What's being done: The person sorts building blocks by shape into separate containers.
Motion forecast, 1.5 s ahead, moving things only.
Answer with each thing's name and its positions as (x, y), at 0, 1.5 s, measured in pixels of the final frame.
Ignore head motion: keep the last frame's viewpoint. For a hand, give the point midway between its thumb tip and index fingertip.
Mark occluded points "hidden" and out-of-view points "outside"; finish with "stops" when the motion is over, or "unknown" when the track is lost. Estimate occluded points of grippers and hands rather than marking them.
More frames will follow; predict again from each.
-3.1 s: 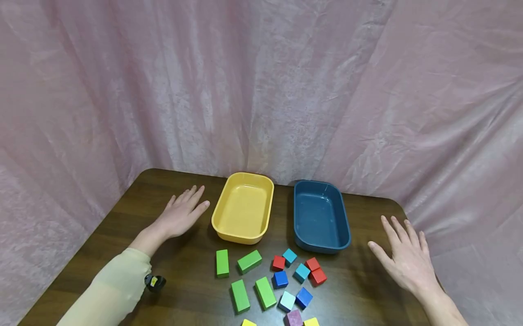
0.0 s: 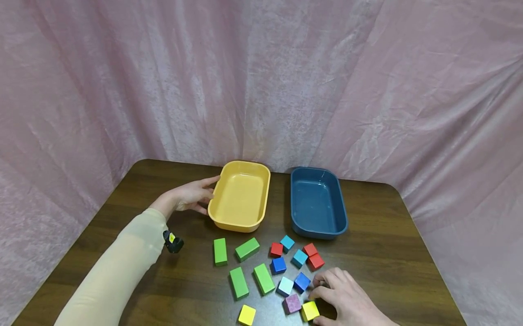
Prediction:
yellow cube: (310, 312) (292, 216)
right hand: (307, 308) (295, 218)

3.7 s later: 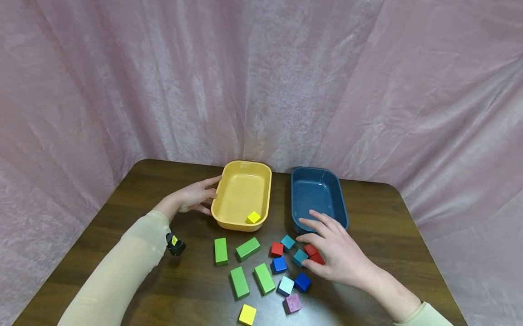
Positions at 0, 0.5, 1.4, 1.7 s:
purple cube: (293, 303) (293, 303) (293, 303) (299, 281)
right hand: (297, 251) (295, 298) (293, 303) (300, 281)

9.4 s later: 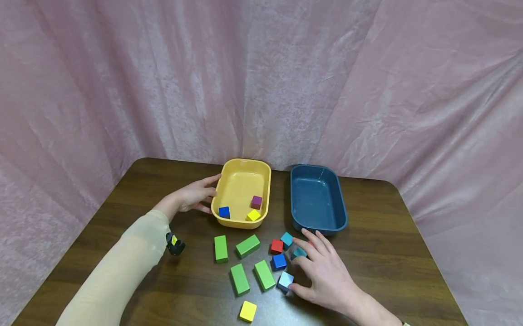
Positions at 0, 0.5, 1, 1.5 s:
pale blue cube: (285, 282) (285, 282) (286, 279) (281, 224)
right hand: (289, 276) (287, 285) (290, 281) (284, 227)

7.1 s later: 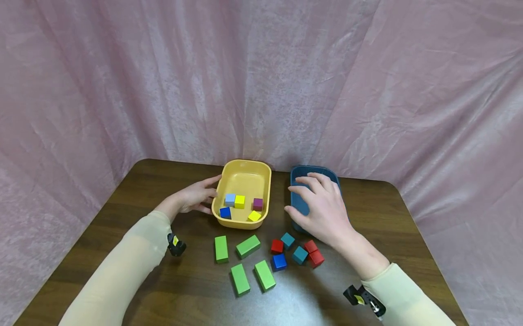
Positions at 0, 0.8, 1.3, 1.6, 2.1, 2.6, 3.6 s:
red cube: (315, 259) (315, 259) (316, 258) (316, 258) (315, 259) (321, 238) (252, 199)
right hand: (286, 199) (319, 255) (317, 264) (317, 264) (316, 263) (323, 241) (254, 195)

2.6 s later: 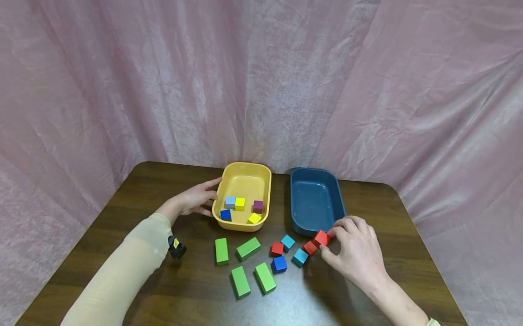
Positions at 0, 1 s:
red cube: (321, 239) (253, 201)
right hand: (323, 242) (255, 197)

